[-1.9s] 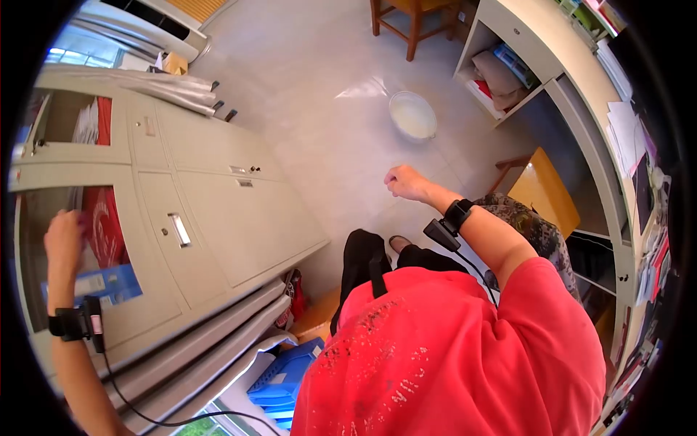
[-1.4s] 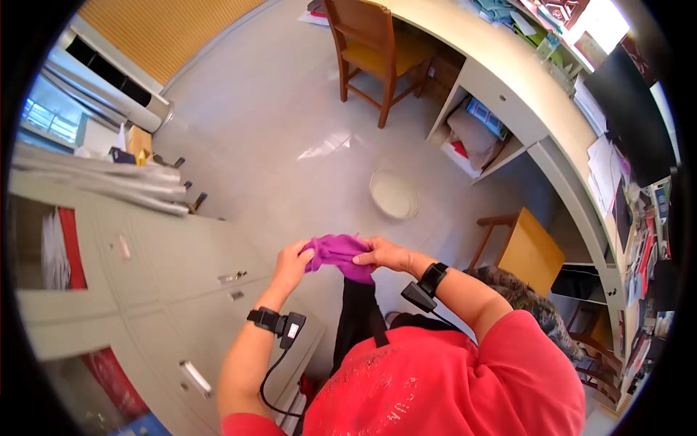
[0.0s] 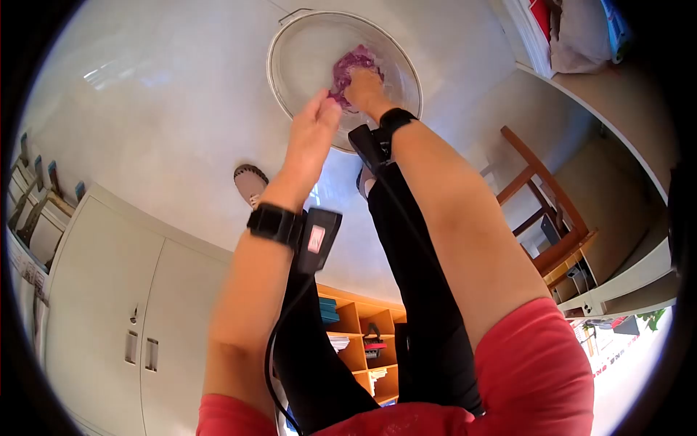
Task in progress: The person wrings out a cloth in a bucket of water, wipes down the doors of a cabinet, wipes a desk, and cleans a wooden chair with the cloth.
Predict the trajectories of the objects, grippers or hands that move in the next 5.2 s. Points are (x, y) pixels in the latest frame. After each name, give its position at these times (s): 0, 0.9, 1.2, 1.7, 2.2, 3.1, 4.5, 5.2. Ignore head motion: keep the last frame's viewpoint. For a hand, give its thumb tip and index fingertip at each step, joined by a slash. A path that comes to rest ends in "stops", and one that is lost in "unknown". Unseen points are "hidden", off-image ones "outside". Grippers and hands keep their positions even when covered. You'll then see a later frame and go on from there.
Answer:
purple cloth: (355, 72) (330, 64) (326, 92) (345, 114) (340, 89) (341, 102) (275, 399) (231, 409)
white bucket with wire handle: (343, 81) (343, 81) (343, 81) (343, 81) (343, 81) (343, 81) (338, 96) (180, 20)
left hand: (335, 102)/(330, 93) (333, 71)/(314, 83) (328, 67)/(340, 77) (336, 96)/(362, 94) (342, 94)/(335, 92) (359, 112)/(347, 107) (282, 417)/(271, 406) (234, 397)/(240, 386)
right hand: (349, 89)/(348, 76) (353, 83)/(354, 70) (358, 130)/(343, 130) (349, 59)/(324, 81) (316, 70)/(331, 78) (318, 59)/(325, 84) (355, 115)/(373, 135) (219, 4)/outside

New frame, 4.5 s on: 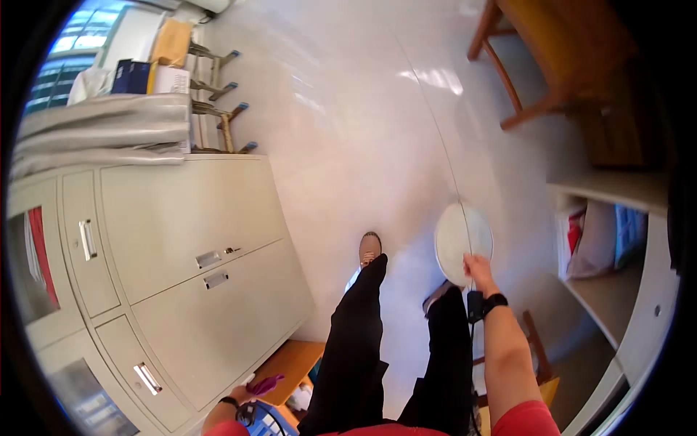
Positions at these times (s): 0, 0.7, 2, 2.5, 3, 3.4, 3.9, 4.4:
purple cloth: (265, 385) (242, 358) (288, 308) (167, 138) (100, 249) (69, 261) (57, 229) (57, 211)
white bucket with wire handle: (463, 243) (442, 180) (283, 43) (283, 43) (283, 43) (283, 43) (283, 43) hidden
left hand: (257, 399)/(253, 387) (270, 349)/(274, 349) (287, 306)/(304, 307) (163, 136)/(177, 137) (97, 289)/(101, 275) (58, 294)/(74, 281) (52, 235)/(66, 244) (63, 218)/(64, 227)
right hand: (465, 253)/(465, 264) (458, 191)/(460, 190) (282, 38)/(279, 34) (168, 121)/(165, 125) (115, 191)/(116, 200) (64, 241)/(79, 247) (51, 207)/(57, 204) (45, 220)/(50, 213)

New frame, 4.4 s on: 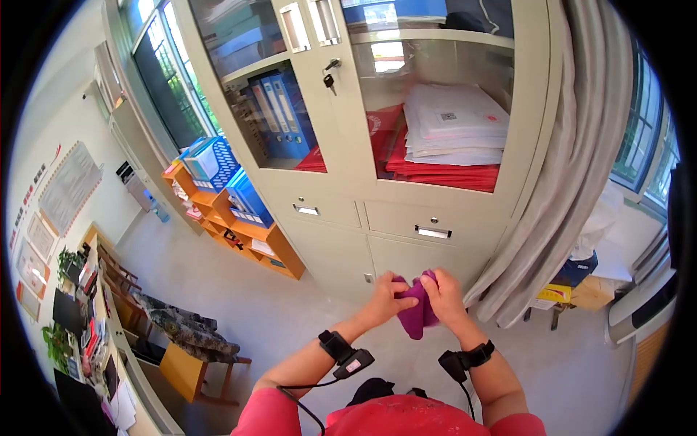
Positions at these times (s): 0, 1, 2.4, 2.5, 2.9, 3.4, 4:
purple cloth: (416, 304) (361, 118) outside outside hidden outside outside
left hand: (413, 299)/(411, 287) (314, 215)/(317, 204) (346, 160)/(332, 122) (366, 146)/(354, 108) (375, 144)/(365, 110) (376, 142)/(367, 111) (373, 139)/(360, 104)
right hand: (423, 278)/(429, 280) (343, 137)/(350, 109) outside outside unknown

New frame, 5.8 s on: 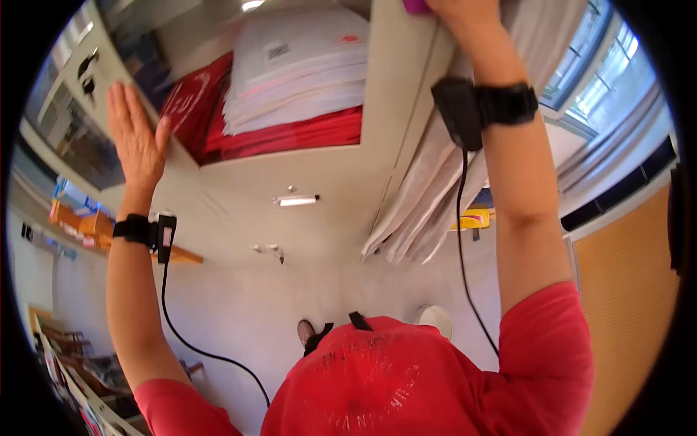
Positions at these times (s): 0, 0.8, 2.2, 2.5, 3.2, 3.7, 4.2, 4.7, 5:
purple cloth: (417, 5) (263, 133) (217, 221) (202, 223) (226, 202) (364, 193) (388, 153) (382, 186) (371, 253)
left hand: (163, 111)/(130, 82) (263, 414)/(251, 414) (299, 425)/(303, 424) outside (290, 419)/(292, 420) (288, 411)/(290, 409) (289, 410)/(291, 407) (288, 395)/(287, 392) (299, 403)/(298, 400)

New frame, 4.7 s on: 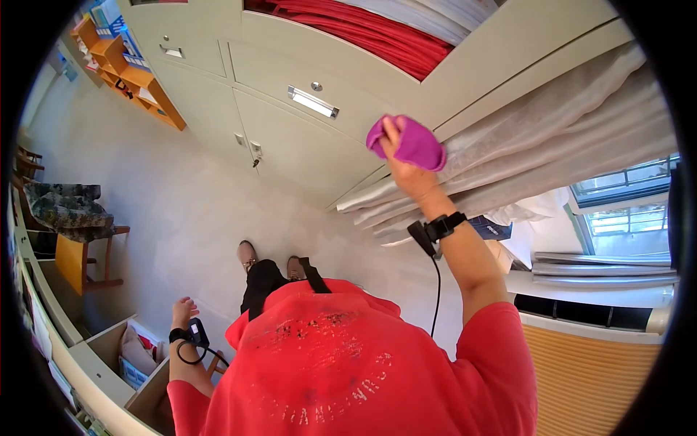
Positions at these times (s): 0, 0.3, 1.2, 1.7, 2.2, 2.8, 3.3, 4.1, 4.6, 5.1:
purple cloth: (408, 143) (353, 201) (275, 110) (288, 144) (223, 109) (183, 97) (160, 88) (257, 139) (273, 165) (328, 203)
left hand: (189, 300)/(190, 296) (195, 313)/(195, 310) (219, 350)/(219, 346) (242, 374)/(244, 373) (219, 358)/(222, 356) (260, 361)/(264, 360) (283, 373)/(287, 372) (261, 373)/(265, 372) (298, 378)/(301, 377) (321, 382)/(325, 382)
right hand: (389, 152)/(383, 136) (362, 167)/(359, 162) (280, 122)/(268, 107) (289, 150)/(274, 140) (228, 117)/(218, 109) (188, 103)/(179, 98) (167, 95)/(161, 93) (263, 145)/(252, 141) (280, 172)/(271, 164) (330, 210)/(325, 206)

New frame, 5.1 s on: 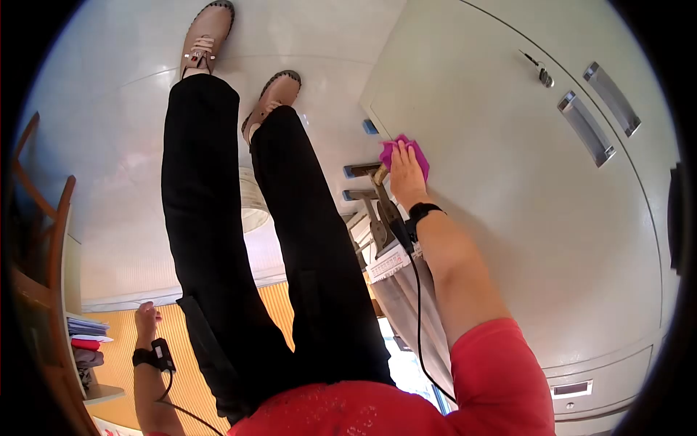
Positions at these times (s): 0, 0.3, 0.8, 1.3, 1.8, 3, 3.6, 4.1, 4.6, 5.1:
purple cloth: (404, 158) (446, 20) (381, 126) (482, 145) (603, 286) hidden hidden hidden hidden outside
left hand: (150, 309)/(152, 304) (140, 312)/(142, 308) (146, 318)/(149, 316) (132, 302)/(132, 294) (89, 296)/(90, 278) (61, 312)/(67, 317) (117, 364)/(123, 368) (72, 319)/(79, 319) (85, 344)/(90, 343) (78, 329)/(87, 328)
right hand: (394, 167)/(395, 147) (434, 31)/(438, 13) (373, 135)/(372, 121) (470, 157)/(477, 131) (581, 288)/(610, 279) unknown

